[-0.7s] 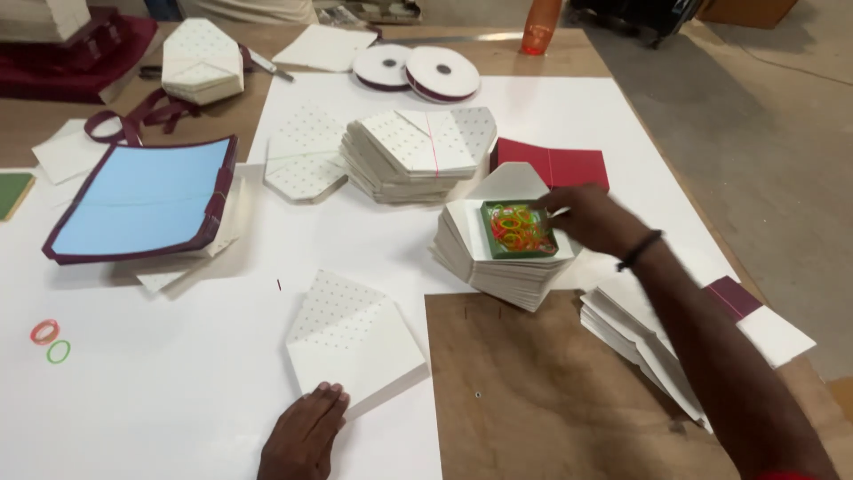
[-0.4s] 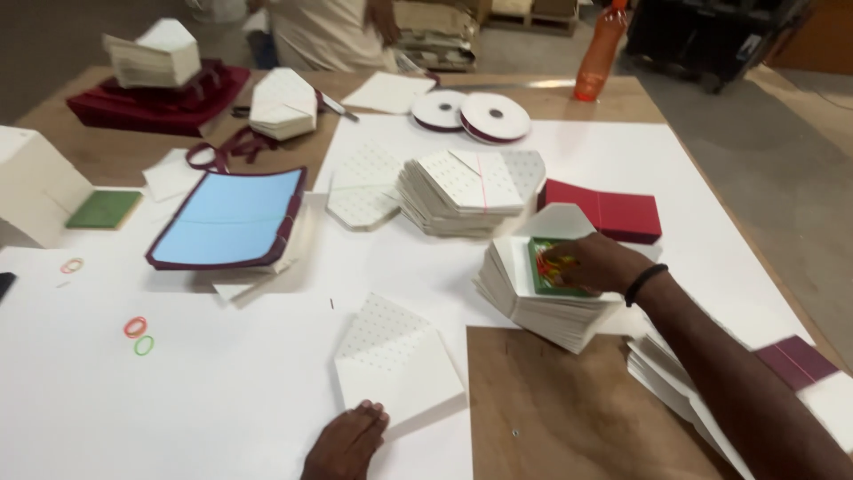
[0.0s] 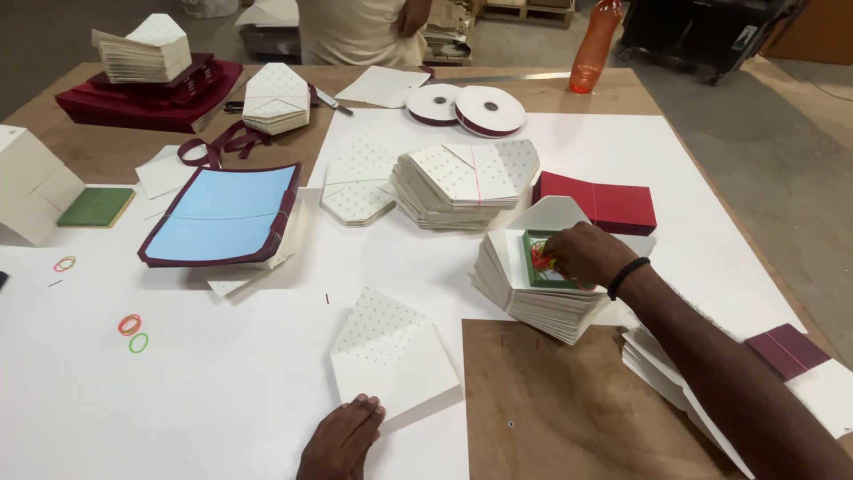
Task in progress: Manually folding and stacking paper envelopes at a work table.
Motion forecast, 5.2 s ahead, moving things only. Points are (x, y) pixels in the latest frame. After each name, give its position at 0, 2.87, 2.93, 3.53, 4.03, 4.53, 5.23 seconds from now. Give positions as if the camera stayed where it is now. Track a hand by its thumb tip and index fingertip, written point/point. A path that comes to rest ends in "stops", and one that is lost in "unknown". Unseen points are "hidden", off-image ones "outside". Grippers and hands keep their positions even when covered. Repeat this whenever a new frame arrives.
green rubber band: hidden (588, 127) (583, 160) hidden hidden hidden hidden
cream dotted envelope: hidden hidden hidden hidden outside outside (350, 360)
left hand: (374, 432)/(378, 412) (376, 458)/(372, 439) (375, 458)/(372, 439) (399, 420)/(406, 403) (389, 418)/(400, 400) (354, 425)/(372, 399) (347, 438)/(365, 409)
right hand: (557, 268)/(551, 264) (597, 127)/(596, 118) (596, 157)/(592, 146) unknown

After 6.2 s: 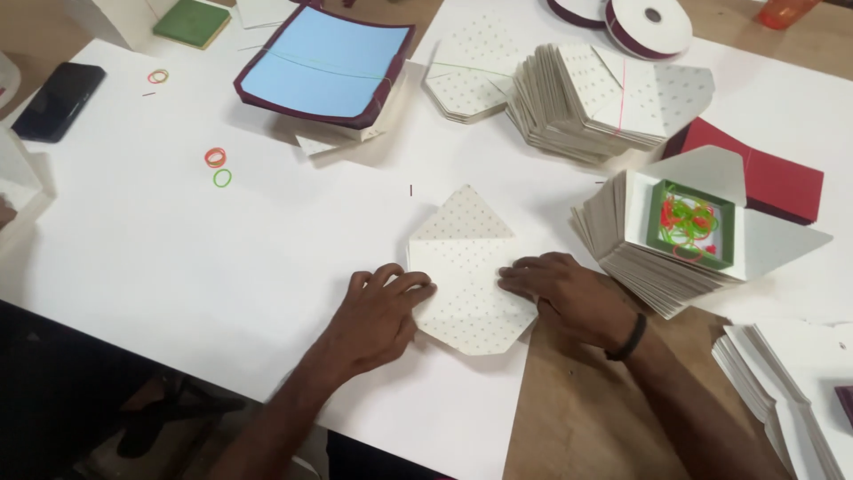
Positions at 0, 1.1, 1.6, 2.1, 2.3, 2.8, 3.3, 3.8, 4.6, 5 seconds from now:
stack of folded cream envelopes: (467, 287) (467, 287) (467, 287) (467, 287) (467, 287) (467, 287) (473, 283) (483, 282) (467, 276) (466, 277)
cream dotted envelope: (469, 273) (471, 269) (478, 271) (466, 273) (467, 270) (470, 272) (472, 270) (481, 298) (467, 268) (466, 271)
left hand: (410, 324)/(427, 294) (445, 317)/(474, 284) (443, 323)/(476, 285) (427, 358)/(434, 317) (425, 352)/(433, 318) (423, 344)/(436, 320) (426, 339)/(432, 314) (452, 301)/(420, 247) (447, 313)/(401, 265) (458, 329)/(461, 309)
right hand: (532, 294)/(505, 275) (494, 296)/(521, 296) (510, 310)/(536, 314) (461, 300)/(489, 302) (465, 314)/(488, 311) (464, 317)/(490, 312) (484, 283)/(512, 246) (499, 305)/(529, 257) (486, 311)/(508, 262) (483, 315)/(520, 261)

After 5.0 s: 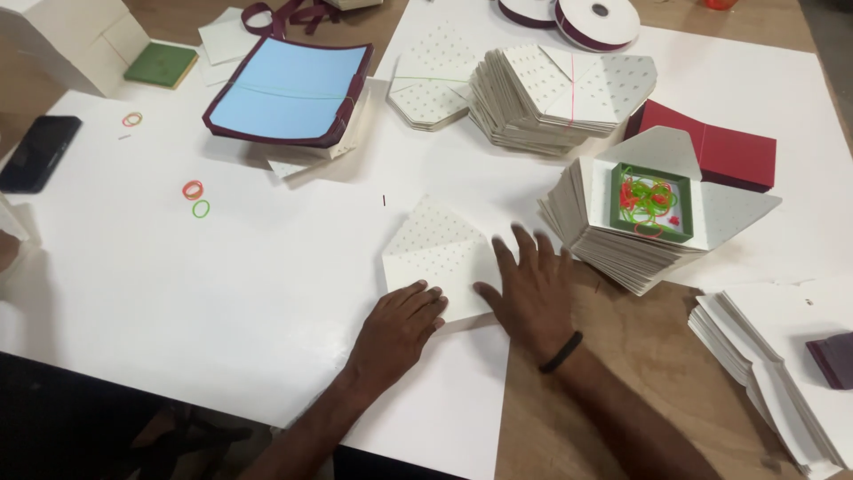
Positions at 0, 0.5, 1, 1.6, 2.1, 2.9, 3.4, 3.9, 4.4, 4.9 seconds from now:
cream dotted envelope: hidden hidden hidden hidden hidden outside outside outside (179, 186) (428, 264)
left hand: (441, 322)/(443, 303) (438, 338)/(443, 308) (438, 332)/(441, 306) (447, 331)/(447, 298) (446, 330)/(448, 293) (443, 315)/(443, 291) (440, 313)/(446, 279) (451, 321)/(454, 283) (433, 333)/(442, 308) (398, 304)/(405, 293)
right hand: (465, 307)/(495, 250) (464, 346)/(464, 291) (460, 337)/(454, 297) (463, 333)/(456, 297) (465, 323)/(451, 291) (392, 313)/(382, 280) (221, 273)/(224, 236) (204, 232)/(237, 208) (300, 143)/(304, 127) (478, 224)/(486, 221)

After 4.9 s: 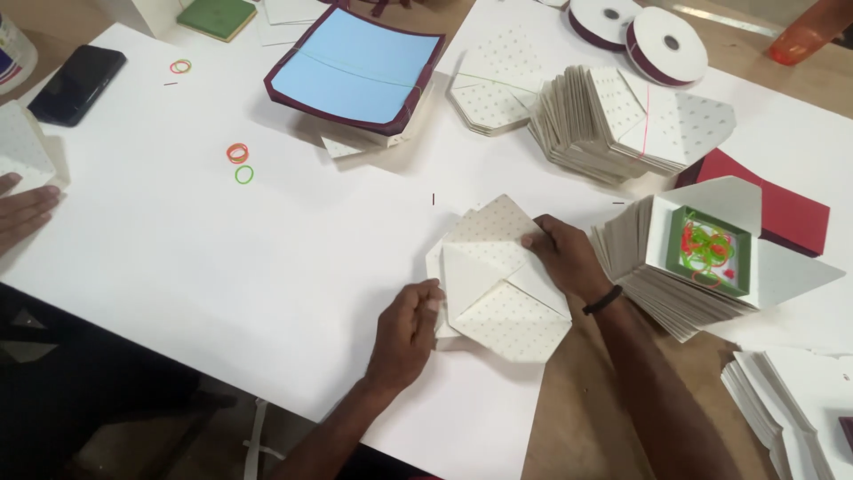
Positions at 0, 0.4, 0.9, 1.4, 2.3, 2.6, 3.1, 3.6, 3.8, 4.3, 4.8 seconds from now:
stack of folded cream envelopes: (460, 287) (460, 287) (460, 287) (460, 287) (460, 287) (460, 287) (460, 287) (492, 281) (491, 279) (509, 306) (510, 304)
cream dotted envelope: (504, 280) (510, 293) (516, 289) (509, 278) (507, 276) (504, 276) (511, 278) (502, 273) (500, 272) (517, 330) hidden
left hand: (436, 308)/(445, 298) (447, 305)/(442, 288) (457, 311)/(452, 288) (481, 348)/(454, 296) (480, 340)/(502, 296) (476, 343)/(504, 297) (466, 352)/(480, 313) (458, 342)/(459, 325) (451, 336)/(455, 321) (480, 323)/(454, 273) (467, 334)/(445, 282)
right hand: (523, 237)/(530, 235) (510, 246)/(522, 241) (519, 257)/(528, 251) (549, 341)/(528, 288) (531, 317)/(563, 319) (530, 319)/(560, 322) (508, 335)/(502, 301) (514, 260)/(534, 249) (497, 274)/(526, 245) (521, 321)/(552, 282) (514, 331)/(523, 293)

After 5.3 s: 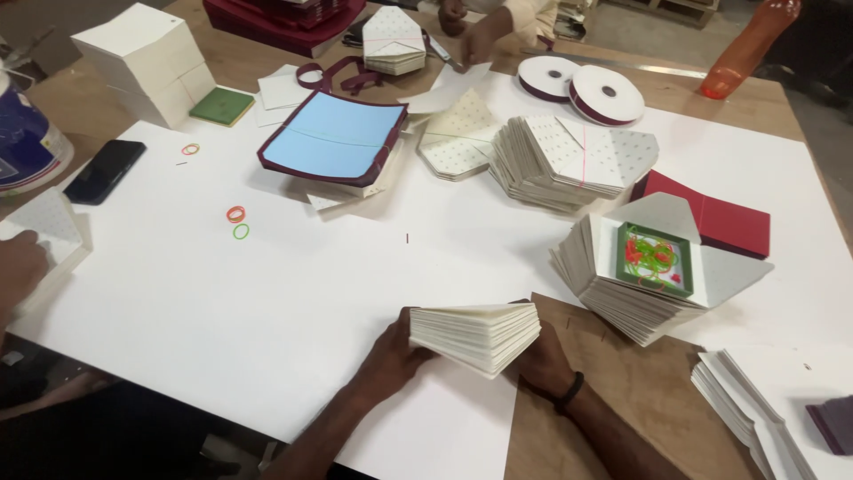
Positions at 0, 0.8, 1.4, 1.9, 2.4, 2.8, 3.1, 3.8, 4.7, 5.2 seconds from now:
stack of folded cream envelopes: (473, 336) (468, 304) (478, 362) (469, 312) (461, 303) stops
left hand: (440, 349)/(428, 318) (437, 361)/(415, 307) (418, 352)/(431, 329) (430, 346)/(398, 298) (474, 390)/(470, 328) (467, 388)/(450, 331) (464, 395)/(455, 333) (466, 389)/(458, 329) (432, 385)/(438, 351) (460, 371)/(467, 342)
right hand: (495, 342)/(497, 320) (500, 347)/(503, 303) (496, 358)/(499, 332) (503, 339)/(507, 321) (469, 380)/(485, 319) (466, 385)/(478, 328) (479, 373)/(491, 317) (485, 382)/(483, 336) (492, 374)/(488, 335) (437, 338)/(415, 300)

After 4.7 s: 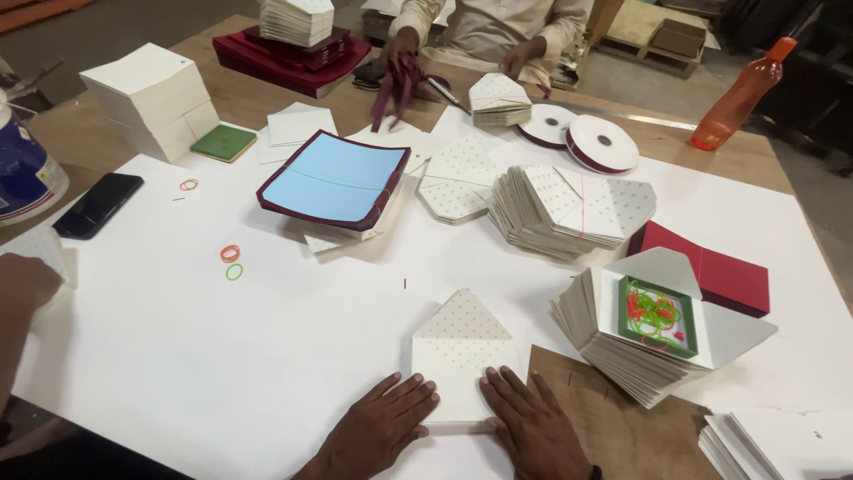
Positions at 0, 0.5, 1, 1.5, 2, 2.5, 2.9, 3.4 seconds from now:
cream dotted envelope: hidden hidden outside outside outside (191, 311) (396, 349) (431, 357)
left hand: (427, 436)/(434, 399) (457, 420)/(464, 389) (380, 409)/(384, 393) (449, 430)/(457, 417) (448, 426)/(458, 411) (452, 414)/(463, 387) (439, 419)/(454, 395) (428, 403)/(421, 403)
right hand: (490, 423)/(486, 380) (435, 392)/(411, 348) (367, 414)/(343, 389) (480, 438)/(471, 417) (438, 363)/(432, 348) (278, 302)/(288, 294) (492, 295)/(497, 293) (502, 327)/(512, 319)

